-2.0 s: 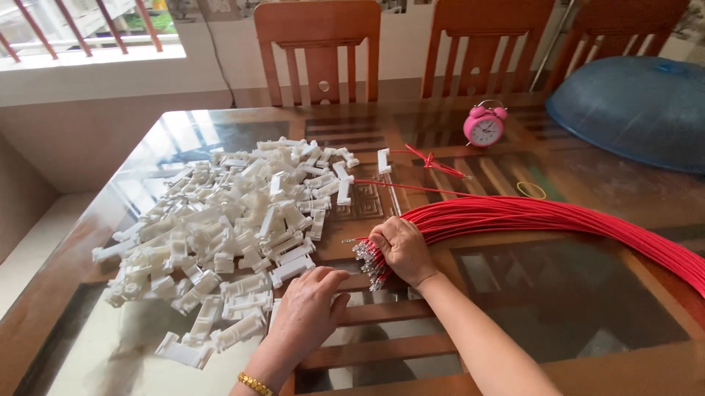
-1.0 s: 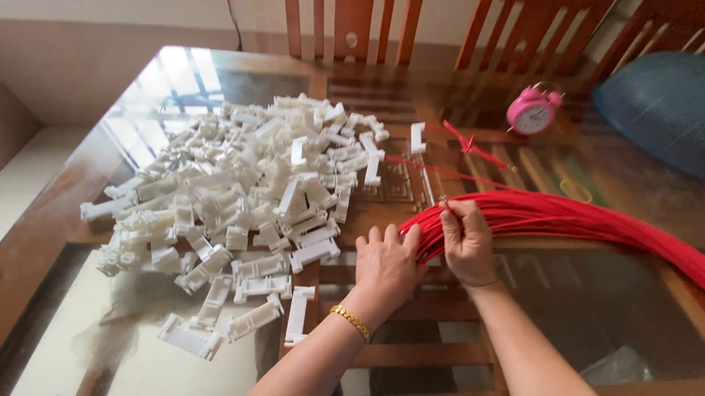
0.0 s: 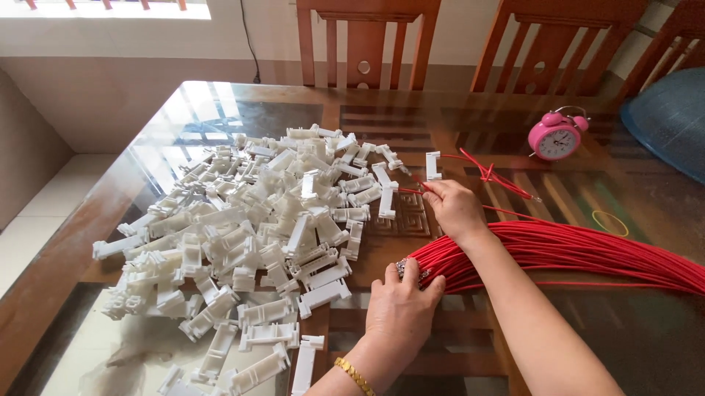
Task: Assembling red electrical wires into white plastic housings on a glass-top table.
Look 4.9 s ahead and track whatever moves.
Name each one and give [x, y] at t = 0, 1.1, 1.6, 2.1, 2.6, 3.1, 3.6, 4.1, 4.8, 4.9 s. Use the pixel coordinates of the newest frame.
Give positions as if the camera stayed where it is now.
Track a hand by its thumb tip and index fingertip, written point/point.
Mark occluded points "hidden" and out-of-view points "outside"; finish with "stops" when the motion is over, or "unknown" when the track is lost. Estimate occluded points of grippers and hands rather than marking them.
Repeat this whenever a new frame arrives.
bundle of red wires: [589, 249] [597, 235] [599, 246] stops
white housing with red wire attached: [388, 200] [420, 296] [409, 304] [422, 352] [444, 379] outside outside stops
single red wire with metal terminal: [498, 210] [532, 244] [532, 251] [558, 277] [567, 256] [564, 276] [530, 275] [526, 269] [531, 270] [533, 270]
white plastic housing: [305, 365] [305, 365] [305, 365] [305, 365] [305, 365] [305, 365] [305, 365] [310, 360] [318, 354] [322, 347]
left hand: [423, 303]/[438, 279] [388, 250]/[403, 226] [372, 253]/[378, 246] [425, 291]/[426, 282] [461, 353]/[430, 314] [460, 390]/[459, 367] [359, 251]/[357, 245] [367, 337]/[368, 301] [307, 386]/[321, 367] [303, 379]/[324, 359]
right hand: [426, 193]/[426, 183] [438, 264]/[438, 265] [438, 280]/[437, 279] [453, 316]/[449, 315] [489, 280]/[483, 273] [460, 281]/[465, 288] [437, 278]/[437, 277] [437, 278]/[438, 275] [437, 279]/[438, 279] [441, 278]/[443, 276]

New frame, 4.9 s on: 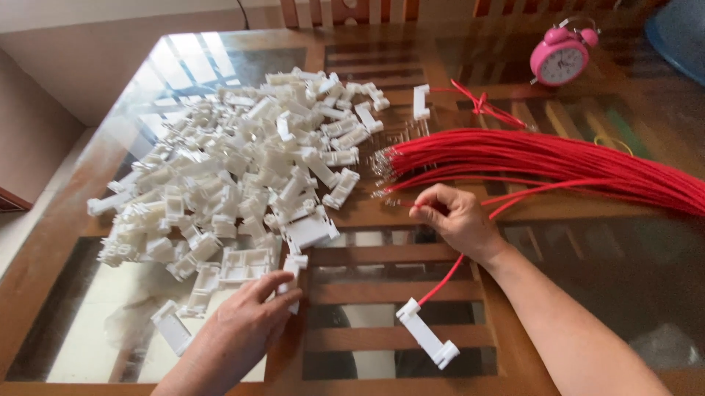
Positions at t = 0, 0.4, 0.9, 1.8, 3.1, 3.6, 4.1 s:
white housing with red wire attached: [426, 334] [424, 336] [400, 308] [393, 316] [383, 303] [379, 244] [378, 243]
single red wire with metal terminal: [507, 198] [523, 209] [518, 203] [529, 195] [502, 203] [508, 189] [504, 190]
white plastic housing: [291, 282] [320, 245] [377, 201] [402, 222] [359, 244] stops
left hand: [281, 312]/[300, 293] [305, 264]/[321, 243] [349, 193]/[366, 184] [397, 238]/[398, 199] [363, 224]/[361, 212] [357, 232]/[359, 218] [356, 232]/[363, 215]
right hand: [413, 213]/[417, 211] [444, 301]/[423, 276] [425, 265]/[426, 253] [415, 204]/[417, 190] [417, 269]/[421, 262] [422, 227]/[426, 226] [420, 229]/[424, 224]

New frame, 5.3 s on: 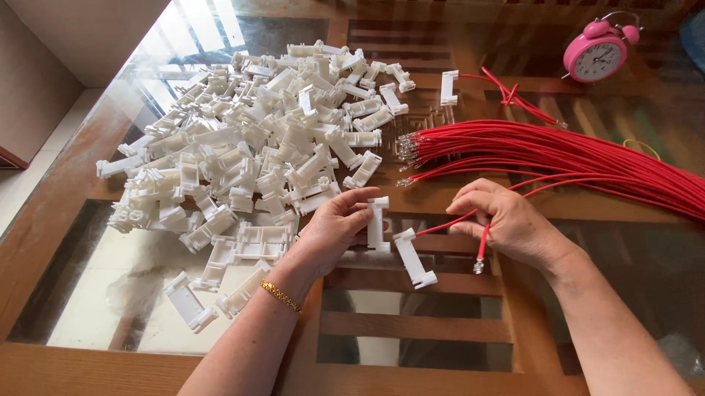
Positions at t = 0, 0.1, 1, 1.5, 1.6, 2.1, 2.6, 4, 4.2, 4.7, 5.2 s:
single red wire with metal terminal: [545, 188] [556, 185] [544, 177] [551, 176] [552, 176] [551, 175] [548, 176] [567, 196] [570, 199] [565, 201] [556, 202]
white plastic housing: [377, 224] [378, 221] [398, 197] [396, 198] [395, 198] [393, 197] [391, 196] [396, 200] stops
left hand: [373, 211]/[380, 190] [373, 209]/[381, 188] [395, 184]/[400, 162] [395, 178]/[399, 162] [395, 179]/[399, 163] [392, 179]/[396, 163] [387, 178]/[393, 160] [393, 178]/[399, 164] [391, 180]/[399, 163] [390, 180]/[399, 161] [395, 178]/[403, 161]
right hand: [452, 229]/[450, 216] [459, 227]/[457, 213] [435, 180]/[428, 173] [439, 173]/[434, 167] [440, 177]/[436, 171] [444, 175]/[443, 181] [432, 185]/[434, 180] [436, 186]/[441, 200] [439, 185]/[440, 200] [432, 183]/[432, 194] [431, 189]/[433, 203]

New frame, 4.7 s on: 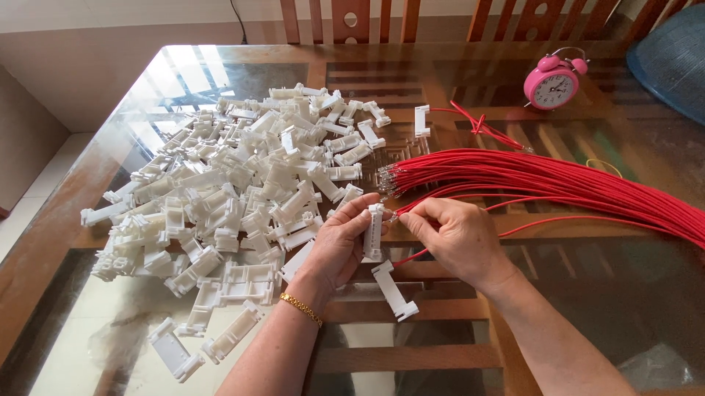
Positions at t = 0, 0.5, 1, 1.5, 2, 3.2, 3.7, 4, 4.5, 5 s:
single red wire with metal terminal: [527, 225] [519, 226] [513, 227] [518, 226] [518, 214] [508, 202] [509, 205] [510, 202] [499, 213] [492, 212]
white plastic housing: [374, 232] [373, 235] [377, 236] [375, 236] [367, 227] [374, 236] [379, 241] [379, 241] [395, 285] [392, 280]
left hand: [369, 212]/[376, 193] [373, 211]/[379, 194] [384, 210]/[389, 201] [382, 211]/[386, 203] [366, 202]/[371, 193] [374, 211]/[382, 202] [386, 214]/[392, 207] [389, 215]/[394, 210] [380, 215]/[389, 216] [383, 224]/[390, 219]
right hand: [405, 215]/[406, 225] [406, 220]/[408, 233] [404, 218]/[402, 233] [402, 220]/[403, 230] [406, 216]/[410, 222] [398, 222]/[403, 221] [396, 226]/[402, 225] [398, 224]/[403, 225] [402, 265]/[411, 268] [402, 264]/[404, 256]

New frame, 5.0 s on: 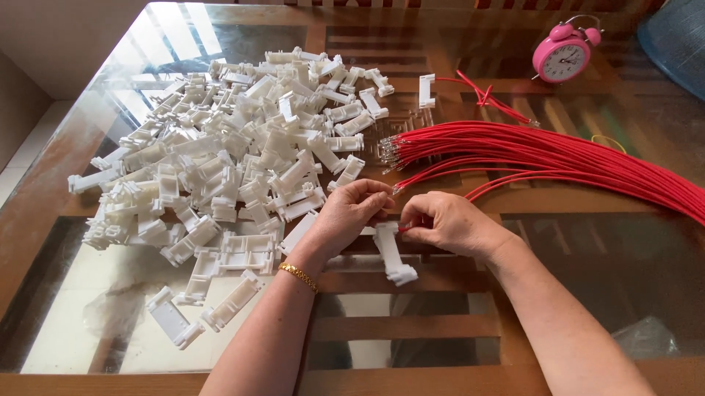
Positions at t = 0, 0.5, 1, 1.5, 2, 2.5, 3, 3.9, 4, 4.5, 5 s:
white housing with red wire attached: [389, 256] [390, 230] [383, 221] [380, 220] [386, 225] [384, 225] [385, 233] [380, 226] [380, 225] [381, 229] [381, 231]
single red wire with metal terminal: [498, 185] [498, 173] [507, 174] [500, 177] [495, 172] [492, 171] [494, 177] stops
white plastic housing: [393, 252] [383, 222] [378, 215] [375, 212] [380, 219] [379, 220] [375, 209] [376, 217] [376, 217] [373, 213] [373, 211]
left hand: [385, 195]/[392, 191] [375, 218]/[398, 182] [391, 255]/[400, 161] [390, 258]/[369, 175] [401, 255]/[373, 192] [397, 260]/[375, 195] [390, 235]/[367, 184] [386, 255]/[372, 191] [387, 255]/[371, 190] [382, 251]/[371, 182] [384, 245]/[368, 185]
right hand: [403, 237]/[406, 228] [400, 205]/[403, 196] [403, 201]/[408, 196] [404, 201]/[403, 196] [400, 208]/[403, 189] [401, 206]/[405, 198] stops

